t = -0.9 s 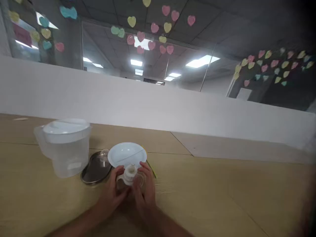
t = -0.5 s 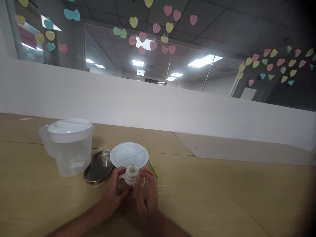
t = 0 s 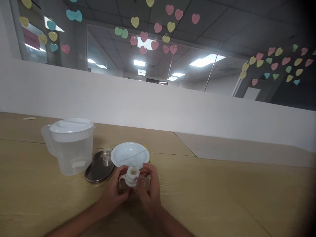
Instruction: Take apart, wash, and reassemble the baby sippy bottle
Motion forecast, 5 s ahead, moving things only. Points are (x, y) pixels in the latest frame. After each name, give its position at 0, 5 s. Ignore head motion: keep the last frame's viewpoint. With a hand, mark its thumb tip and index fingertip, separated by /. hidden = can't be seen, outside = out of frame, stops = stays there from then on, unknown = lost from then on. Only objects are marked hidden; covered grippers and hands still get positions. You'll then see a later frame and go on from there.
clear dome bottle cap: (107, 155) (131, 167)
left hand: (130, 187)/(129, 168) (126, 179)/(129, 162)
right hand: (141, 178)/(143, 168) (128, 173)/(129, 156)

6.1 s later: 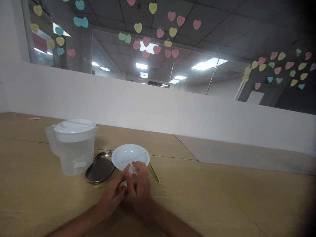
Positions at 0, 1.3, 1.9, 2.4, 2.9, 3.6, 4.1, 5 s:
clear dome bottle cap: (133, 170) (141, 166) (141, 159) (142, 162) (139, 162) hidden hidden (138, 161)
right hand: (131, 176)/(132, 165) (133, 171)/(143, 157) (138, 163)/(139, 153) (139, 162)/(138, 152) (141, 160)/(136, 157) (134, 160)/(134, 173) (128, 181)/(129, 169) (143, 172)/(137, 153)

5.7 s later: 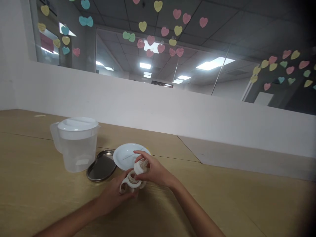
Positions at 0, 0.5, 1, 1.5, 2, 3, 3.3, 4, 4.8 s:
white screw collar ring: (140, 167) (140, 165) (154, 151) (155, 133) (151, 132) (146, 135) (151, 134) (148, 135) (144, 141)
clear silicone nipple: (144, 164) (145, 162) (163, 151) (166, 135) (160, 133) (154, 136) (159, 135) (155, 136) (154, 140)
clear bottle straw: hidden hidden (141, 157) (144, 135) (137, 157) (139, 161) (138, 159) hidden hidden
left hand: (136, 193)/(136, 169) (135, 194)/(135, 170) (133, 196)/(135, 165) (141, 143)/(145, 137) (133, 154)/(135, 157) (134, 163)/(137, 161) (133, 162)/(136, 158) (138, 130)/(144, 128) (147, 145)/(155, 130)
right hand: (136, 180)/(134, 153) (137, 175)/(134, 152) (148, 155)/(154, 140) (149, 137)/(158, 124) (146, 134)/(152, 125) (140, 139)/(146, 128) (144, 137)/(153, 123) (144, 134)/(148, 129) (151, 140)/(148, 134)

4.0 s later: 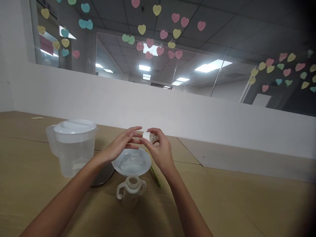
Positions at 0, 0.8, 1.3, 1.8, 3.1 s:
white screw collar ring: (147, 138) (144, 143) (134, 134) (124, 158) hidden
clear silicone nipple: (155, 139) (154, 142) (151, 134) (140, 157) hidden
left hand: (137, 133)/(143, 130) (147, 148)/(154, 132) (138, 139)/(137, 129) (126, 158)/(126, 154) (123, 176)/(136, 170)
right hand: (143, 137)/(147, 132) (150, 143)/(147, 137) (152, 133)/(152, 133) (141, 155)/(139, 154) (132, 191)/(130, 177)

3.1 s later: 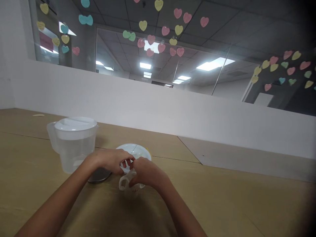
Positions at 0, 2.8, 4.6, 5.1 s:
left hand: (123, 172)/(135, 167) (42, 93)/(44, 89) (70, 114)/(66, 114) (61, 123)/(67, 127)
right hand: (131, 187)/(130, 174) (163, 150)/(162, 153) (163, 149)/(162, 153) (166, 156)/(165, 157)

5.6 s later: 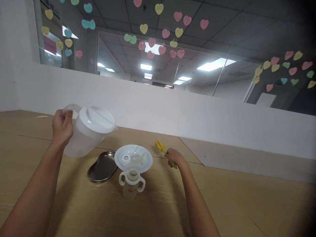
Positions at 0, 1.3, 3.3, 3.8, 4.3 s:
yellow sponge brush with green handle: (165, 153) (167, 155) (168, 154) (167, 152) (166, 146)
translucent pitcher with white lid: (89, 132) (99, 147) (80, 146) (78, 147) (76, 148)
left hand: (71, 111)/(71, 114) (120, 127)/(120, 121) (66, 120)/(69, 128) unknown
right hand: (167, 157)/(166, 159) (168, 160)/(168, 160) (169, 158)/(168, 159) (169, 155)/(167, 157) (167, 149)/(167, 151)

